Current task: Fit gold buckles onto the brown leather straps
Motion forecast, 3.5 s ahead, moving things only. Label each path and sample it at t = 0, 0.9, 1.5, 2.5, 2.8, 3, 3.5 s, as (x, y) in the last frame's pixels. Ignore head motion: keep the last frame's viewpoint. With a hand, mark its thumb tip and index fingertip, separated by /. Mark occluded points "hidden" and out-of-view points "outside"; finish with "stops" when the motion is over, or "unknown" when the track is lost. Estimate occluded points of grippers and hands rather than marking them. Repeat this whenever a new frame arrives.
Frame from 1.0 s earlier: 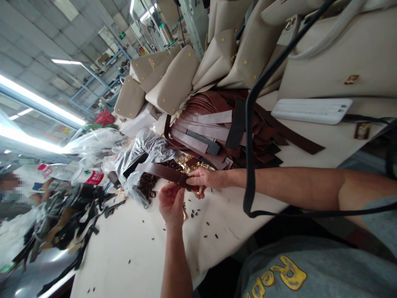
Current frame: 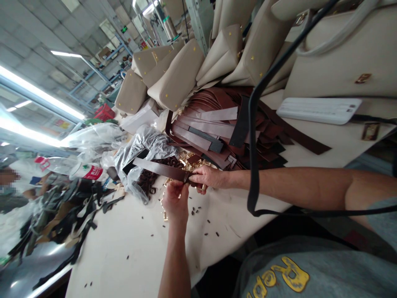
left hand: (188, 184)/(180, 185) (189, 184)/(182, 184) (188, 182)/(182, 181) (189, 182)/(182, 183) (184, 180)/(181, 184) (180, 179)/(180, 180) (180, 180)/(186, 176)

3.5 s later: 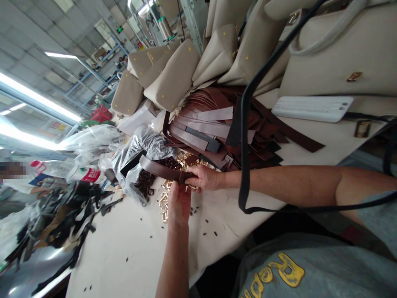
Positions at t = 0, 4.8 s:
brown leather strap: (161, 171) (181, 127)
right hand: (185, 183)/(187, 183) (193, 168)/(185, 145)

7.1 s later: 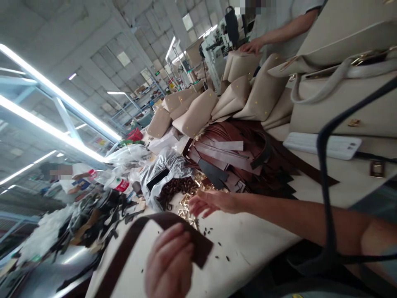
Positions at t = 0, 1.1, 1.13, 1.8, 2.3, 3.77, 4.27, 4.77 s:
brown leather strap: hidden (256, 265) (258, 267) (244, 274) (247, 282) (267, 226) (271, 222) (238, 217)
right hand: (195, 193)/(189, 208) (278, 243)/(266, 239) (280, 244)/(268, 240) (251, 288)/(237, 259) outside/(238, 266) (265, 225)/(272, 232) (230, 216)/(234, 221) (201, 200)/(206, 204)

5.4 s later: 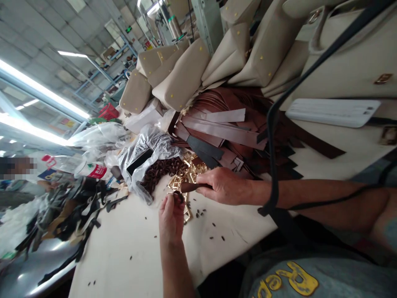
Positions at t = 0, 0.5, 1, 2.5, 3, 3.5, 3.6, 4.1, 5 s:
brown leather strap: (202, 187) (191, 194) (193, 190) (232, 218) (226, 202) (220, 187) (221, 187) (229, 203) (241, 214)
small brown keeper loop: (177, 196) (185, 195) (193, 191) (205, 206) hidden hidden hidden hidden hidden
gold buckle: hidden hidden hidden hidden hidden hidden hidden (169, 195) (177, 192)
left hand: (171, 194)/(173, 196) (180, 191)/(181, 190) (189, 192)/(188, 188) (180, 192)/(179, 194) (161, 202)/(159, 203) (183, 196)/(186, 196) (184, 196)/(187, 196) (168, 192)/(167, 194) (172, 192)/(171, 195)
right hand: (199, 188)/(203, 190) (203, 194)/(203, 195) (197, 195)/(198, 201) (205, 204)/(201, 207) unknown

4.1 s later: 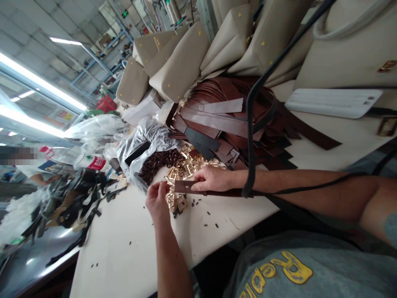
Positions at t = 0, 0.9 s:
brown leather strap: (223, 193) (235, 203)

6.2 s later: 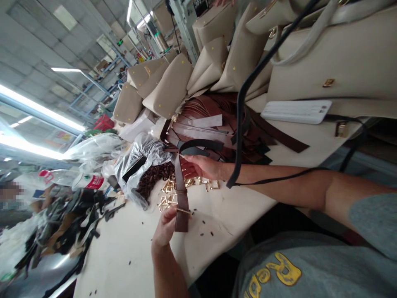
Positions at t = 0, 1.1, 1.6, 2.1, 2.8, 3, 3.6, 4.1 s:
brown leather strap: (180, 175) (176, 162) (173, 158) (171, 160) (173, 158) (173, 164) (169, 165) (166, 163)
small brown keeper loop: (182, 192) (179, 175) hidden hidden hidden hidden hidden hidden
gold buckle: (183, 210) (186, 187) hidden hidden hidden hidden hidden hidden
small brown keeper loop: hidden hidden hidden hidden (167, 176) (172, 184) (178, 185) (181, 185)
left hand: (183, 215)/(187, 216) (190, 191)/(193, 191) (179, 192)/(183, 190) unknown

